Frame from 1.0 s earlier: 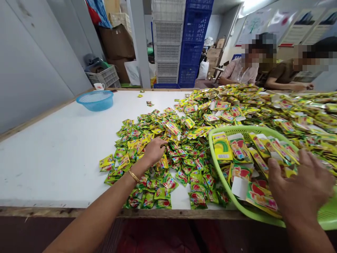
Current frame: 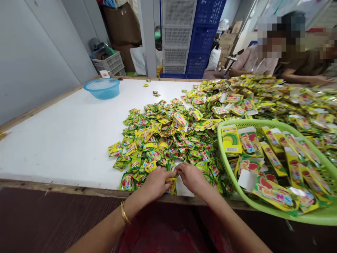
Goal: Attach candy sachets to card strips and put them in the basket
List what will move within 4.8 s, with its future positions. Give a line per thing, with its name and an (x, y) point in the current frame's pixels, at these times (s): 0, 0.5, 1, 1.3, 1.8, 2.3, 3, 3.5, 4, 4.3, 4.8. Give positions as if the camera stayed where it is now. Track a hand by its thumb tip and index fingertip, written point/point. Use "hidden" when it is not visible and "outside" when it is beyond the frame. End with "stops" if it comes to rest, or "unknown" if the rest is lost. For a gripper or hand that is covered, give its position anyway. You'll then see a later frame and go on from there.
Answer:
yellow-green candy card box: (180, 119) (180, 119) (180, 119) (180, 119) (180, 119) (180, 120) (185, 157) (173, 172) (168, 172) (172, 170) (173, 176)
bunch of yellow candy sachets: (171, 183) (169, 171) (169, 164) (169, 164) (162, 158) (159, 169) (151, 163) (146, 164) (159, 158) (164, 162) (169, 163)
left hand: (169, 186)/(172, 184) (169, 172)/(172, 173) (172, 164)/(168, 163) (170, 165)/(170, 164) (168, 154)/(169, 154) (165, 165)/(165, 165) (155, 159)/(154, 159) (151, 156)/(149, 156) (161, 157)/(162, 154) (166, 161)/(167, 160) (172, 167)/(174, 168)
right hand: (180, 171)/(175, 171) (170, 160)/(173, 169) (172, 162)/(171, 163) (172, 164)/(171, 167) (167, 155)/(166, 158) (181, 122)/(185, 120) (181, 151)/(193, 148) (177, 184)/(176, 163) (168, 177)/(168, 159) (170, 175)/(172, 157) (169, 178)/(173, 159)

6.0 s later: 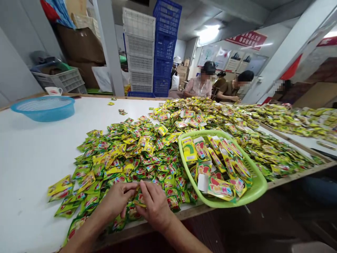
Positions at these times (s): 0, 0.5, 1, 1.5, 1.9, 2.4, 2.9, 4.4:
yellow-green candy card box: (140, 198) (138, 201) (177, 149) hidden hidden hidden hidden hidden
yellow-green candy card box: (162, 129) (162, 129) (162, 129) (162, 129) (159, 130) (153, 152) (165, 171) (140, 191)
bunch of yellow-green candy sachets: hidden hidden hidden hidden hidden (122, 168) (145, 193) (131, 181)
left hand: (138, 190)/(143, 191) (137, 190)/(141, 196) (124, 176)/(129, 172) (137, 188)/(140, 189) (123, 189)/(130, 185) (130, 174)/(128, 168) (141, 190)/(144, 193) (132, 176)/(132, 170)
right hand: (135, 205)/(139, 180) (136, 204)/(141, 182) (174, 155)/(179, 138) unknown

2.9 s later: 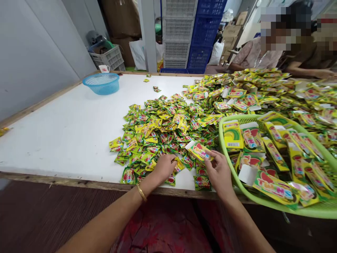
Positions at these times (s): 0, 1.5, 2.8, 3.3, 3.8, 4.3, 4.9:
yellow-green candy card box: (199, 150) (174, 162) (172, 167) (175, 165) (174, 165) (247, 138) (251, 137)
bunch of yellow-green candy sachets: (177, 164) (168, 151) (167, 152) (172, 153) hidden hidden hidden
left hand: (174, 161)/(177, 164) (169, 147)/(169, 142) (169, 153)/(171, 155) (170, 155)/(172, 153) (176, 158)/(175, 159) (168, 154)/(169, 157) (156, 159)/(159, 148)
right hand: (207, 157)/(206, 153) (171, 164)/(174, 149) (169, 168)/(172, 152) (170, 168)/(174, 150) (168, 169)/(173, 151) (235, 137)/(249, 132) (208, 121)/(203, 119)

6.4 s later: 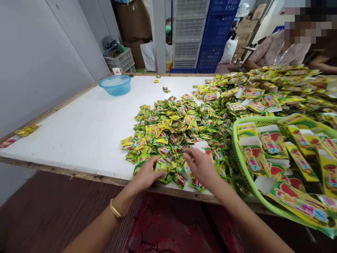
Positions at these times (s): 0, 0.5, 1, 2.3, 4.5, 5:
yellow-green candy card box: (191, 163) (191, 163) (191, 163) (180, 162) hidden (179, 160)
bunch of green candy sachets: (161, 167) (172, 163) (178, 163) (162, 152) hidden hidden
left hand: (166, 171)/(162, 165) (178, 166)/(173, 160) (186, 166)/(182, 166) (169, 151)/(166, 149) unknown
right hand: (186, 153)/(184, 151) (178, 164)/(176, 163) (188, 165)/(185, 154) (184, 169)/(179, 152) unknown

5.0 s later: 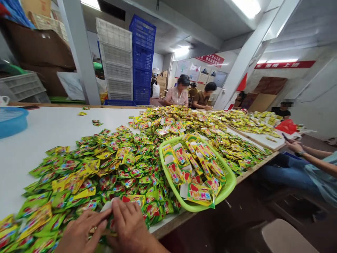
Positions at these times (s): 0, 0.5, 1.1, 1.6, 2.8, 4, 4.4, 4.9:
yellow-green candy card box: (110, 213) (156, 166) (181, 167) stops
yellow-green candy card box: (132, 201) (132, 201) (121, 206) (119, 211) (118, 218) (120, 215) (119, 217) (118, 218)
bunch of green candy sachets: hidden hidden hidden (80, 214) (102, 198) (107, 204) (109, 203) (109, 214)
left hand: (103, 220)/(108, 215) (92, 211)/(95, 201) (106, 213)/(112, 202) (74, 216)/(82, 207) (108, 194)/(107, 188) (113, 203)/(106, 213) (113, 201)/(117, 200) (111, 206)/(115, 211)
right hand: (102, 238)/(111, 203) (154, 172)/(157, 154) (125, 209)/(126, 192) (120, 218)/(119, 200) (116, 223)/(117, 196) (118, 221)/(119, 195) (116, 222)/(117, 197) (114, 228)/(120, 195)

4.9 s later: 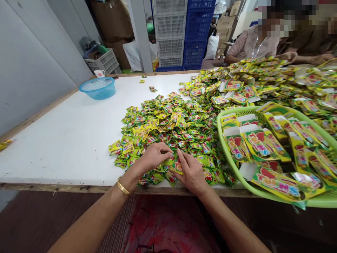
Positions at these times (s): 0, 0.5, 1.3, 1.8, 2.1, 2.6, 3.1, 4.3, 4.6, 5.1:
yellow-green candy card box: (177, 164) (176, 165) (175, 167) (175, 166) (176, 166) (175, 167) (177, 166) (184, 160) (276, 114) (268, 120)
left hand: (171, 154)/(174, 159) (171, 154)/(174, 156) (171, 163)/(175, 161) (172, 160)/(170, 156) (173, 157)/(172, 156) (171, 160)/(175, 160) (176, 159)/(179, 164) (189, 162)/(186, 160) (177, 160)/(181, 160) (149, 141)/(151, 138)
right hand: (172, 169)/(178, 148) (173, 168)/(178, 149) (171, 172)/(173, 152) (171, 171)/(173, 153) (172, 169)/(175, 151) (171, 171)/(173, 152) (174, 168)/(176, 150) (178, 161)/(184, 141) (249, 112)/(281, 95) (176, 161)/(174, 150)

